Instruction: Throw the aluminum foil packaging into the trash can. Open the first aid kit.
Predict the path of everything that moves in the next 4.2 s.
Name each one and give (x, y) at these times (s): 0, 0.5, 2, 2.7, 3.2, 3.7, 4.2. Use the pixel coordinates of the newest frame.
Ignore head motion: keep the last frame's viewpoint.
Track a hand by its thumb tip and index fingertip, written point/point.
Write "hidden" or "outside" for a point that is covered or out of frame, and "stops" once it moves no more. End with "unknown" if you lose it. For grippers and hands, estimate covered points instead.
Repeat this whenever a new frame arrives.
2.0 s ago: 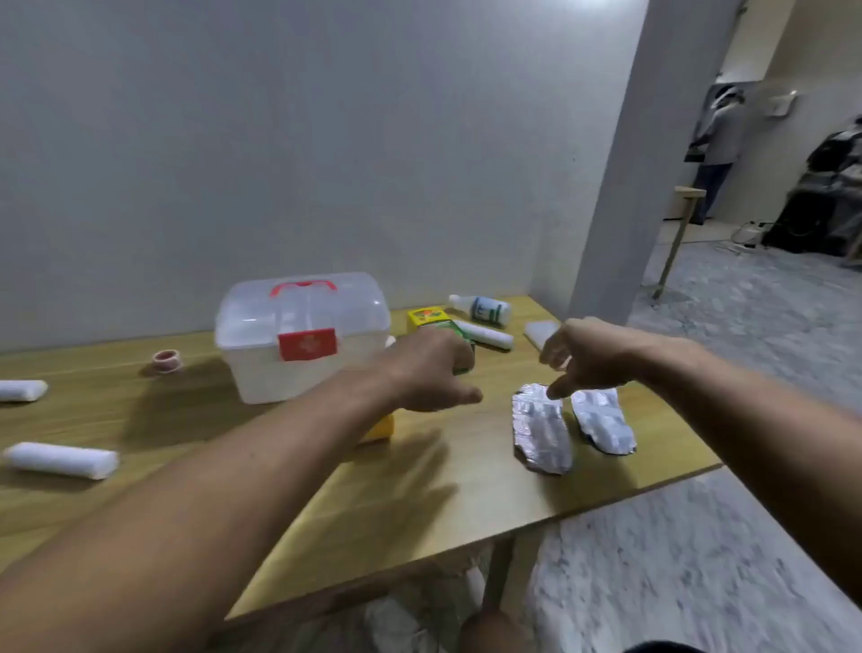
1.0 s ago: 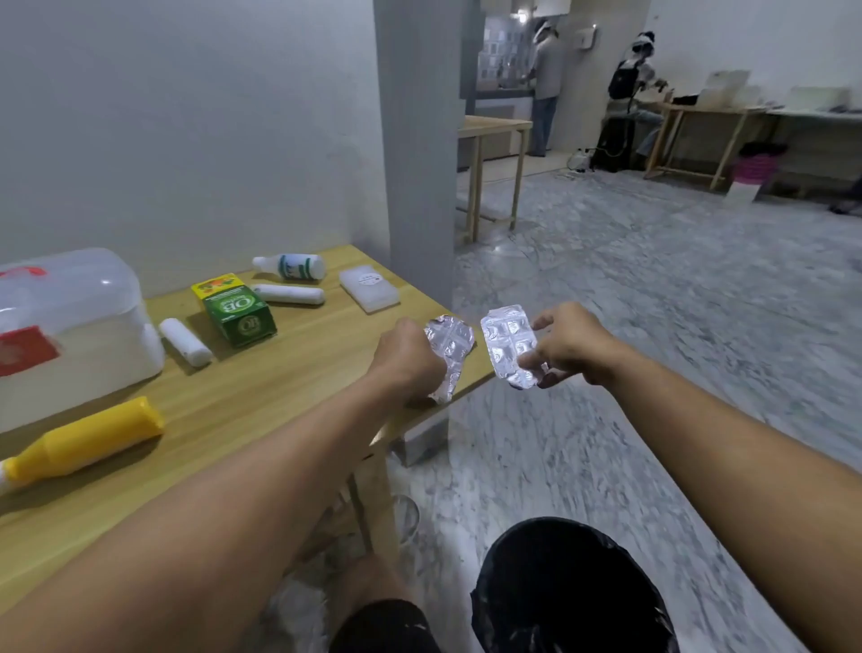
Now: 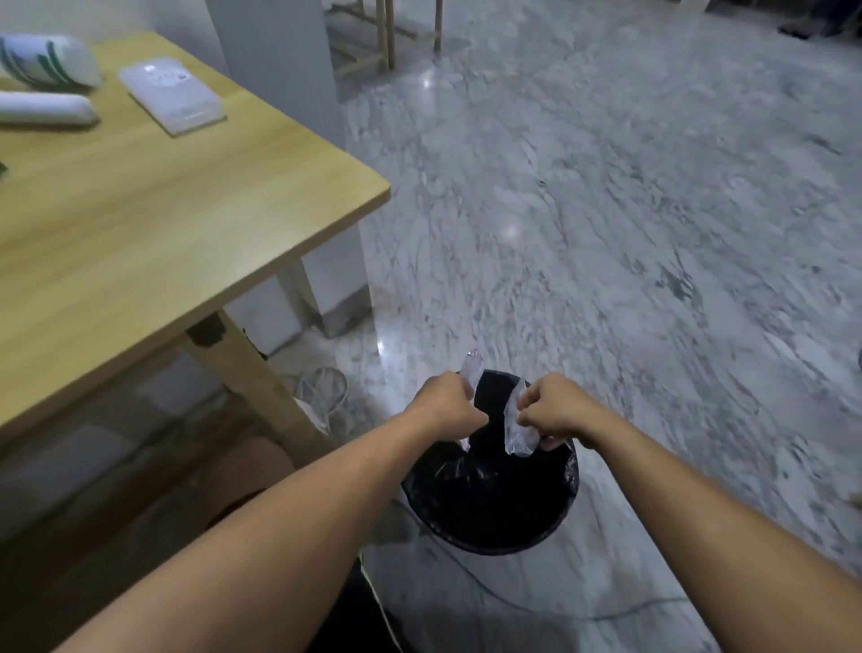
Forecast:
crumpled silver foil pack: (469, 369) (447, 459) hidden hidden hidden hidden hidden
silver foil blister pack: (519, 421) (482, 474) hidden hidden hidden hidden hidden
left hand: (483, 416)/(478, 405) (472, 381)/(451, 358) outside outside outside outside unknown
right hand: (527, 417)/(516, 417) (509, 386)/(512, 372) outside outside outside outside outside

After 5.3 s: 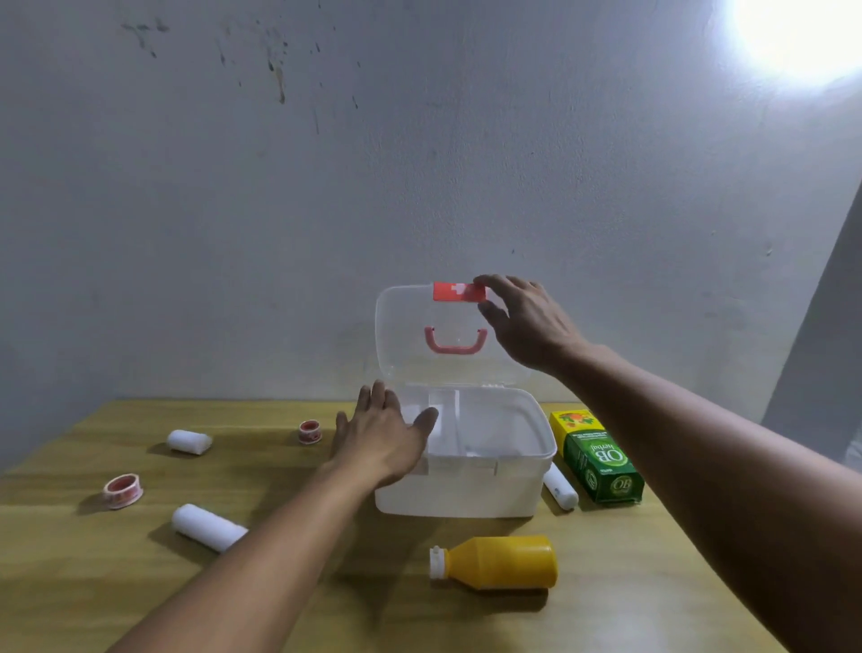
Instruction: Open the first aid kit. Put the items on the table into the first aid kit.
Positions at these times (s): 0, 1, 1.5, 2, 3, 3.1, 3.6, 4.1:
green and yellow medicine box: (595, 458) (595, 458) (594, 428) (520, 417) (472, 437) (478, 444) stops
left hand: (431, 405)/(389, 382) (438, 411)/(426, 384) (449, 416)/(425, 380) (425, 424)/(422, 380) (434, 422)/(427, 385) (437, 422)/(428, 385) (460, 409)/(447, 384) (457, 411)/(449, 386)
right hand: (482, 298)/(476, 278) (571, 414)/(584, 416) (602, 441)/(618, 428) (537, 398)/(531, 383) (480, 446)/(473, 424) (488, 433)/(485, 407) (585, 447)/(590, 438) (557, 517)/(556, 516)

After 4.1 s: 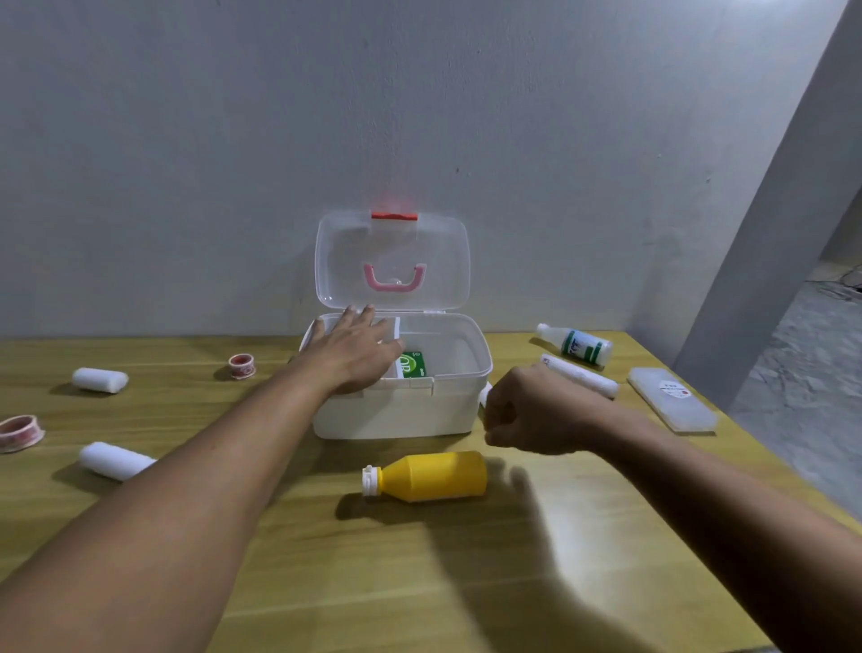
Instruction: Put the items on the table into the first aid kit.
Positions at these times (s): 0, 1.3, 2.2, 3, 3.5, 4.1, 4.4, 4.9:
flat translucent plastic case: (671, 399) (645, 375) (418, 350) (408, 352) (408, 354) (408, 354) (408, 354) hidden
yellow bottle with white cap: (427, 477) (427, 477) (427, 477) (427, 477) (427, 477) (446, 428) (451, 310) (417, 357)
right hand: (491, 433)/(491, 433) (648, 397)/(663, 386) (432, 361)/(416, 329) (427, 350)/(411, 327) (410, 408)/(408, 388) (445, 450)/(418, 393) (439, 323)/(447, 262) (412, 361)/(411, 341)

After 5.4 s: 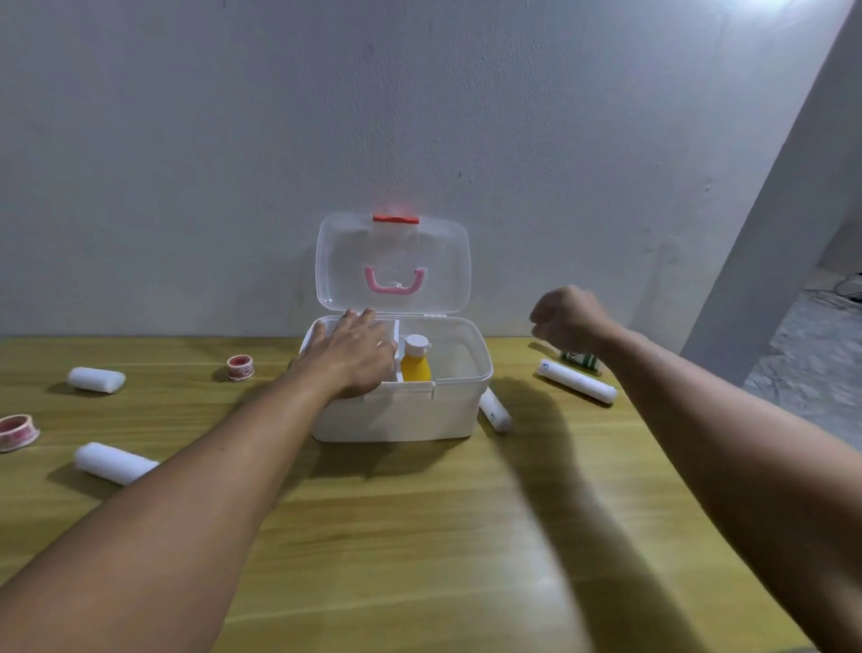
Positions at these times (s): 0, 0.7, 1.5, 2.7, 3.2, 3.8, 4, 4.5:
white bottle with green label: (579, 358) (561, 339) (460, 334) (448, 352) stops
white wrapped gauze roll: (494, 411) (494, 411) (494, 411) (498, 415) (537, 375) (531, 354) (536, 311) (473, 309)
long white wrapped gauze roll: (576, 381) (576, 381) (576, 381) (576, 381) (557, 370) (548, 358) (544, 315) (479, 309)
left hand: (386, 338)/(385, 319) (352, 301)/(359, 299) (317, 350)/(317, 321) (325, 348)/(322, 336) (348, 341)/(310, 315) (367, 356)/(317, 320) stops
right hand: (536, 331)/(532, 323) (565, 352)/(579, 342) (456, 355)/(461, 291) (481, 407)/(492, 390) (555, 383)/(559, 366) (539, 378)/(550, 343) (528, 316)/(540, 275) (459, 317)/(476, 271)

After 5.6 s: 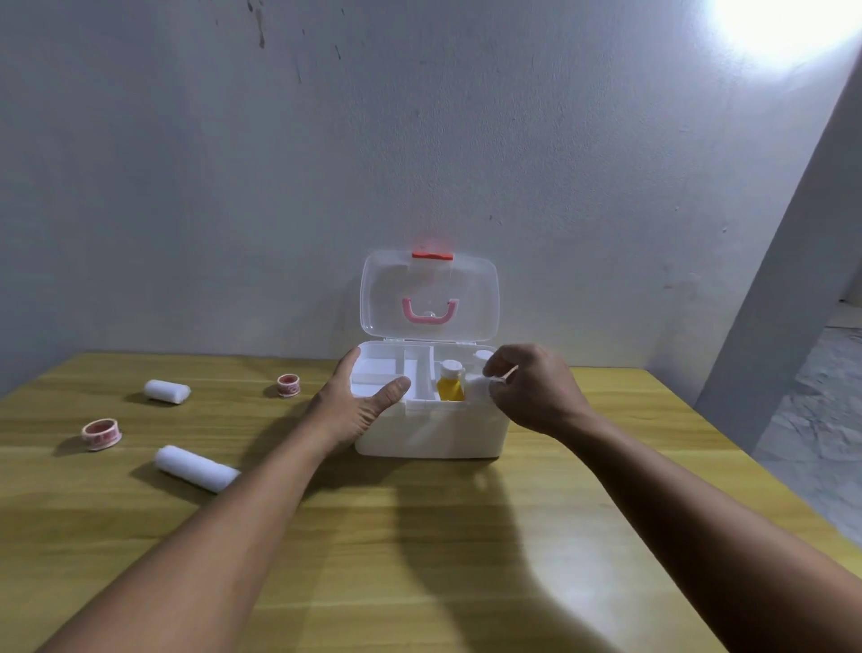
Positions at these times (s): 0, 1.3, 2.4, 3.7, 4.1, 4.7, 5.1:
thick white bandage roll: (197, 469) (198, 473) (317, 336) (419, 376) stops
short white bandage roll: (167, 392) (167, 392) (300, 329) hidden (387, 358) stops
small red and white tape roll: (287, 385) (287, 385) (287, 385) hidden hidden (258, 416) (148, 429)
larger red and white tape roll: (101, 434) (101, 434) (101, 434) (101, 434) (101, 434) (101, 434) (137, 422)
left hand: (407, 377)/(360, 343) (201, 475)/(209, 471) (314, 351)/(324, 337) (416, 337)/(395, 351) (296, 380)/(296, 357) (258, 416)/(258, 420) (160, 434)/(154, 426)
right hand: (495, 383)/(484, 372) (465, 379)/(484, 341) (465, 378)/(484, 340) (467, 377)/(486, 339) stops

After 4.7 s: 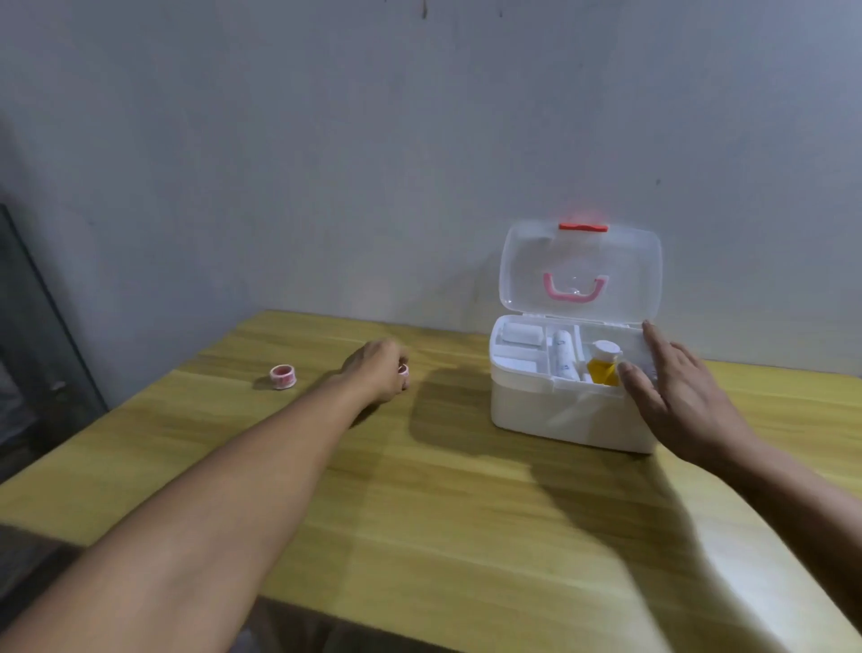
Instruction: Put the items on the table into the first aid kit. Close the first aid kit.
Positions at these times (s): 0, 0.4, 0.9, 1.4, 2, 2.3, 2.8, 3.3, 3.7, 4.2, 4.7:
small red and white tape roll: (403, 376) (319, 375) (357, 372) (542, 341) (535, 364) stops
larger red and white tape roll: (283, 376) (309, 369) (344, 361) (534, 330) (517, 360) (516, 358) hidden hidden hidden hidden (511, 351)
left hand: (403, 375)/(403, 380) (328, 380)/(324, 373) (366, 382)/(363, 369) (561, 354)/(555, 337) (521, 342)/(527, 334) (520, 341)/(521, 341) (553, 350)/(557, 343) (551, 336)/(514, 303) (552, 337)/(512, 308) (552, 339)/(513, 308) (480, 264)/(474, 267)
right hand: (623, 366)/(646, 325) (624, 360)/(653, 325) (626, 362)/(653, 323) (630, 360)/(658, 323) (628, 359)/(654, 320) (629, 358)/(653, 320) (630, 359)/(653, 321) (626, 300)/(650, 277) (607, 240)/(617, 215) (610, 211)/(609, 208) (639, 264)/(636, 262)

